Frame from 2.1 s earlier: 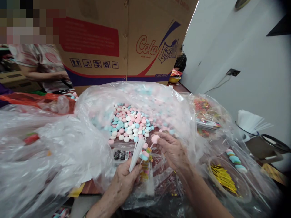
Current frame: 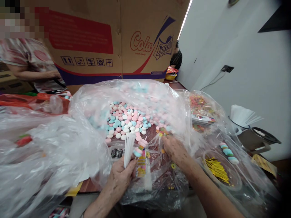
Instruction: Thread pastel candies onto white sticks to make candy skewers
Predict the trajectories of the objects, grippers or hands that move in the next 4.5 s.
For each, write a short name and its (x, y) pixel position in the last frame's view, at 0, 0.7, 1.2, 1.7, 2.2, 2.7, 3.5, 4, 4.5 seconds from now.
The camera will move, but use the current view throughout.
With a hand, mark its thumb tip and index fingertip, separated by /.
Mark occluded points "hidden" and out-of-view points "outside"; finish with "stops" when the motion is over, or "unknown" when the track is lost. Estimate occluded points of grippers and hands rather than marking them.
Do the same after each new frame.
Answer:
bundle of white sticks: (129, 150) (130, 150) (130, 150) (134, 153) (133, 152) (122, 149) stops
candy skewer on white stick: (139, 151) (140, 150) (140, 151) (143, 152) (141, 151) (135, 149) (132, 147) stops
pink candy: (143, 142) (145, 143) (144, 143) (147, 145) (145, 144) (137, 141) (135, 139) stops
green candy ring: hidden hidden hidden (153, 135) (146, 136) (140, 137) (137, 135) stops
pink candy: hidden hidden hidden hidden hidden hidden (143, 137) (149, 134) (148, 140)
right hand: (166, 143)/(162, 144) (162, 140)/(159, 142) (159, 145)/(156, 149) (154, 136)/(155, 136) (153, 146)/(145, 138) (154, 135)/(148, 130) (147, 142)/(144, 140) (150, 135)/(145, 132) (155, 143)/(149, 143)

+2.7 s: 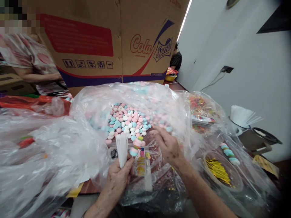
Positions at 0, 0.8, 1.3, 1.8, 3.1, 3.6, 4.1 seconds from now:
bundle of white sticks: (122, 150) (119, 151) (120, 151) (120, 151) (121, 151) (130, 152) (129, 152)
pink candy: (137, 142) (135, 140) (136, 140) (136, 140) (137, 141) (143, 143) (142, 143)
green candy ring: (140, 138) (137, 136) (137, 136) (138, 136) (138, 136) (146, 140) (145, 139)
pink candy: hidden (143, 138) (149, 135) (147, 141) (144, 140) (148, 132) (147, 132)
left hand: (137, 158)/(133, 169) (135, 156)/(133, 162) (136, 156)/(134, 162) (135, 156)/(131, 168) (137, 156)/(134, 164) (138, 162)/(136, 166) (138, 161)/(137, 163)
right hand: (154, 136)/(148, 131) (147, 143)/(144, 141) (150, 136)/(145, 133) (155, 144)/(149, 144) (147, 140)/(143, 141) (149, 132)/(147, 130) (148, 132)/(145, 128)

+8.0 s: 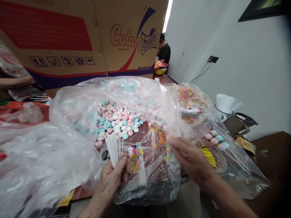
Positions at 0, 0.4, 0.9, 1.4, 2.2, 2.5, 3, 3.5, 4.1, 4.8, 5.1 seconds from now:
large clear plastic candy bag: (121, 108) (121, 108) (119, 110) (117, 110) (113, 108) (112, 108) (111, 108) (112, 108) (113, 109) (119, 110) (119, 110)
left hand: (128, 155)/(128, 158) (126, 155)/(127, 169) (126, 156)/(127, 171) (126, 156)/(129, 165) (128, 156)/(127, 170) (128, 156)/(128, 168) (128, 157)/(127, 160) (128, 156)/(128, 159) (127, 156)/(127, 161) (126, 155)/(127, 160) (125, 157)/(127, 174)
right hand: (174, 146)/(168, 144) (142, 150)/(139, 152) (171, 127)/(166, 127) (165, 135)/(161, 134) (165, 137)/(162, 139) (175, 149)/(171, 152) (171, 145)/(165, 144) (173, 149)/(170, 150) (176, 162)/(174, 163) (144, 146)/(141, 147) (127, 152)/(128, 155)

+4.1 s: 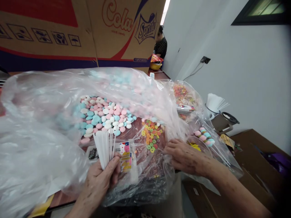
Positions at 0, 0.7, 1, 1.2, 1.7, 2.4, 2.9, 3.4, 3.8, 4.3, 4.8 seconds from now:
bundle of white sticks: (105, 149) (104, 150) (107, 150) (103, 150) (108, 149) (107, 148) (108, 149) (109, 149) (108, 149) (110, 149) (113, 149)
single white stick: hidden (114, 147) (118, 144) (116, 145) (122, 141) (122, 142) (123, 142) (124, 144) (123, 143) (124, 143) (124, 148)
blue candy: hidden hidden hidden hidden hidden (137, 130) (135, 128) (132, 128) (134, 129) (133, 128) (132, 125)
left hand: (120, 156)/(119, 160) (118, 154)/(120, 159) (118, 156)/(119, 174) (117, 155)/(121, 163) (117, 156)/(121, 155) (119, 155)/(120, 156) (120, 156)/(122, 156) (120, 157)/(122, 156) (119, 157)/(121, 158) (120, 157)/(121, 157) (121, 156)/(124, 157)
right hand: (169, 160)/(168, 161) (139, 144)/(135, 145) (119, 151)/(121, 155) (122, 140)/(121, 146) (135, 134)/(130, 136) (139, 132)/(134, 129) (136, 130)/(136, 129) (134, 129)/(130, 129) (139, 129)/(133, 129) (135, 130)/(131, 131) (132, 124)/(130, 124)

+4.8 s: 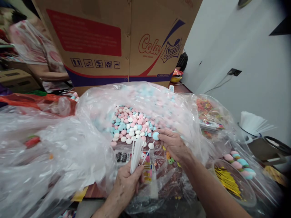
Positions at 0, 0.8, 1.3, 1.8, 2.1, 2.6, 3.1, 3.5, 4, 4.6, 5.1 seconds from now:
blue candy: (156, 136) (154, 139) (149, 144) (145, 155) (145, 155) (146, 155) (146, 155) (148, 156) (144, 157) (143, 154) (144, 154)
orange candy ring: hidden hidden hidden hidden hidden hidden hidden (157, 141) (148, 152) (146, 149) (147, 149)
right hand: (157, 135)/(154, 134) (155, 140)/(152, 134) (152, 147)/(145, 139) (167, 141)/(164, 143) (169, 144)/(167, 146) (164, 144)/(164, 148) (165, 144)/(162, 145) (158, 142)/(157, 139) (152, 155)/(146, 151) (158, 135)/(154, 134) (153, 144)/(150, 145)

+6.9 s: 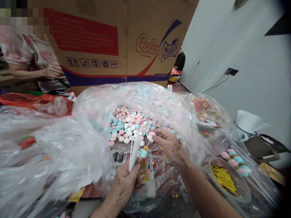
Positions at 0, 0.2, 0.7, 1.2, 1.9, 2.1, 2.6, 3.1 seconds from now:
pink candy: (152, 134) (151, 136) (154, 132) (155, 138) (154, 138) (155, 139) stops
right hand: (151, 136)/(149, 133) (150, 138)/(147, 135) (155, 134)/(152, 130) (152, 140)/(152, 136) (152, 141)/(150, 136) (153, 142)/(152, 138) (156, 138)/(157, 136) (154, 139)/(155, 136)

